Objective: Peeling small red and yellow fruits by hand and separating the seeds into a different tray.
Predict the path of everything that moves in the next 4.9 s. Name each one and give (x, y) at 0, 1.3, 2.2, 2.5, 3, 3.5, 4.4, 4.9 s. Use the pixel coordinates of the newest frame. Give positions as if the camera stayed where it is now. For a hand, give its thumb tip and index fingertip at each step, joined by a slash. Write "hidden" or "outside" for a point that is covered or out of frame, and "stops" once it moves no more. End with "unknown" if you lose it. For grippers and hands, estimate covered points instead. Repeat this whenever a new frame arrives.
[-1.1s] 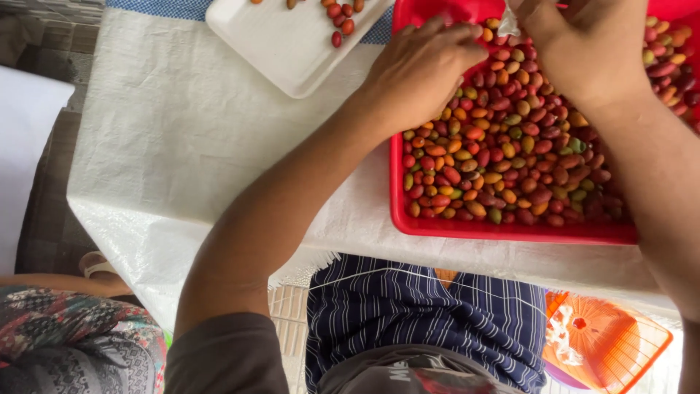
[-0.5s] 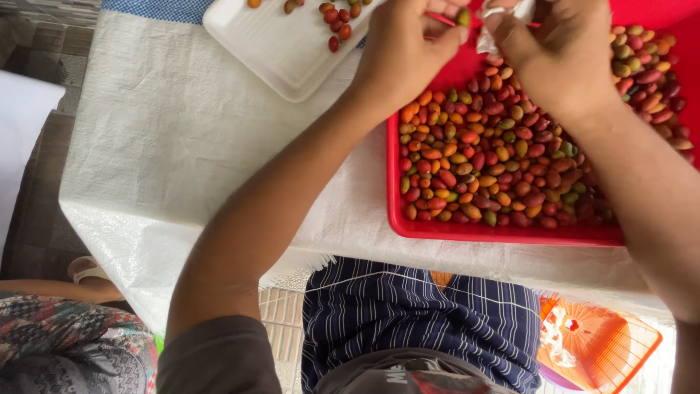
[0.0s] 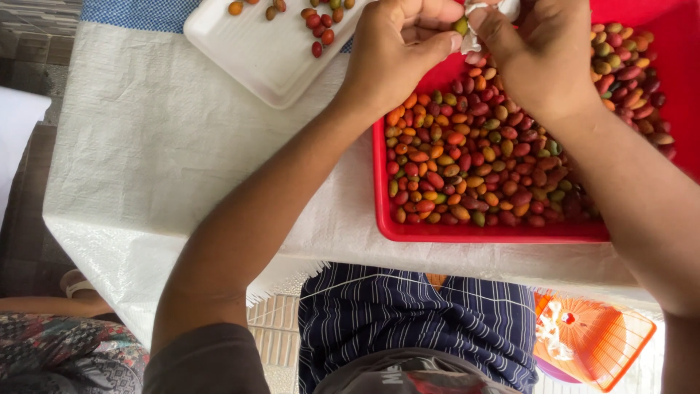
small green oval fruit: (460, 25) (449, 13) (460, 23) (457, 19) (473, 25) (465, 15) (467, 11) (457, 10)
crumpled white tissue: (477, 28) (468, 32) (479, 27) (477, 24) (489, 30) (478, 37) (473, 35) (466, 39)
left hand: (459, 35)/(461, 10) (450, 16)/outside (457, 32)/(462, 13) (452, 27)/(457, 12) (469, 37)/(472, 16) (468, 26)/(466, 16) (463, 22)/(464, 9) (457, 18)/(452, 9)
right hand: (471, 3)/(475, 10) (466, 13)/(463, 20) (463, 10)/(467, 19) (465, 10)/(467, 15) (484, 1)/(485, 5) (470, 16)/(474, 17) (471, 13)/(471, 15) (464, 12)/(463, 22)

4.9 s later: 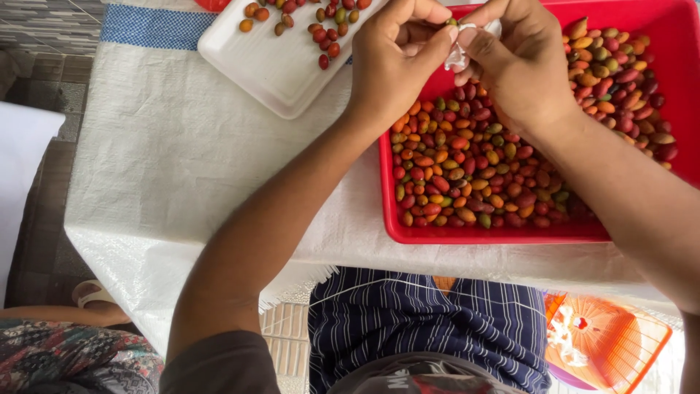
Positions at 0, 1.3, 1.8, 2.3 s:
small green oval fruit: (452, 23) hidden hidden (306, 22)
crumpled white tissue: (462, 50) (500, 37) (502, 53) (503, 55)
left hand: (453, 30)/(448, 22) (357, 7)/(341, 24) unknown
right hand: (460, 24)/(459, 34) (493, 13)/(507, 8) (500, 24)/(506, 22) outside/(533, 22)

